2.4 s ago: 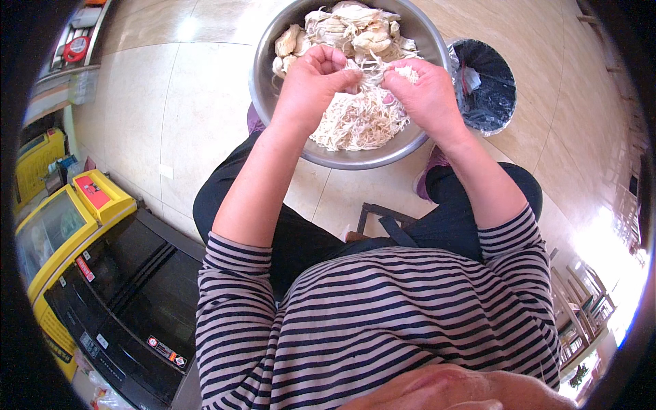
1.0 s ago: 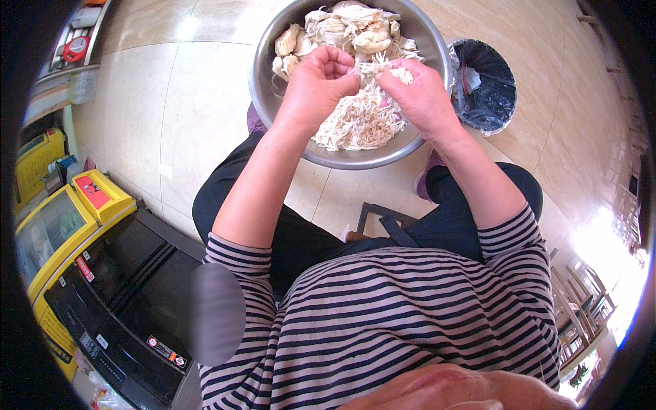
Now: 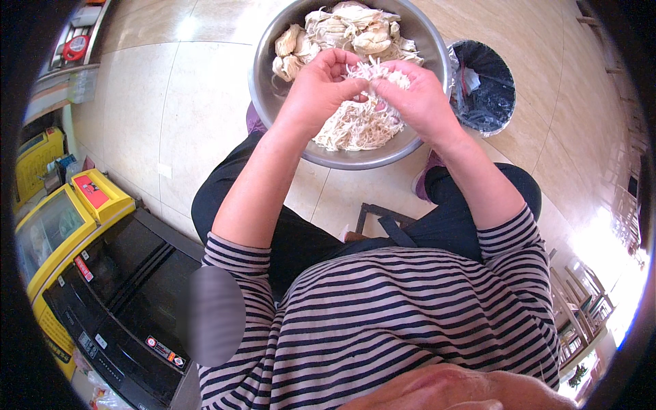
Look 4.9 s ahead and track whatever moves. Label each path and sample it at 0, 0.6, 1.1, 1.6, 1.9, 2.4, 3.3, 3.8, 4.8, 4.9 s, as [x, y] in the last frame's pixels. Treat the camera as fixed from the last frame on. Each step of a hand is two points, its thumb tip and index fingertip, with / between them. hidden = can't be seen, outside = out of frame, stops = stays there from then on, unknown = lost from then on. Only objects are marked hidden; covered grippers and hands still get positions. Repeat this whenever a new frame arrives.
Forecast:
left hand: [362, 82]/[360, 65] [361, 82]/[359, 63] [354, 85]/[361, 73] [376, 89]/[368, 78] [362, 81]/[359, 79] stops
right hand: [375, 81]/[373, 76] [374, 85]/[376, 83] [372, 93]/[369, 80] [388, 97]/[369, 62] [383, 83]/[371, 62] [377, 78]/[376, 74] stops

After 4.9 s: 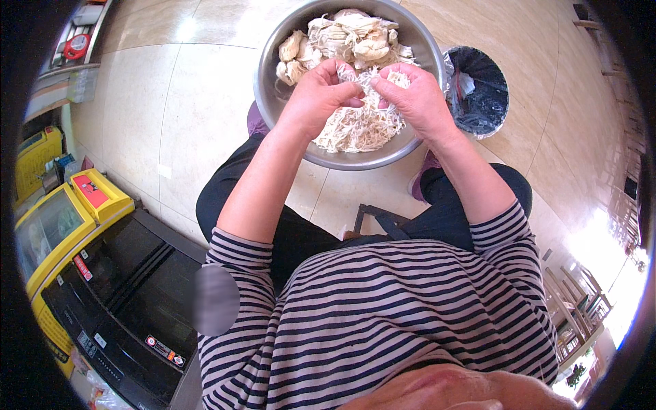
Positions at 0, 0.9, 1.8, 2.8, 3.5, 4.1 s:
right hand: [374, 83]/[373, 82] [376, 82]/[375, 81] [376, 85]/[373, 79] [378, 92]/[374, 67] [375, 83]/[372, 79] [371, 81]/[368, 79]

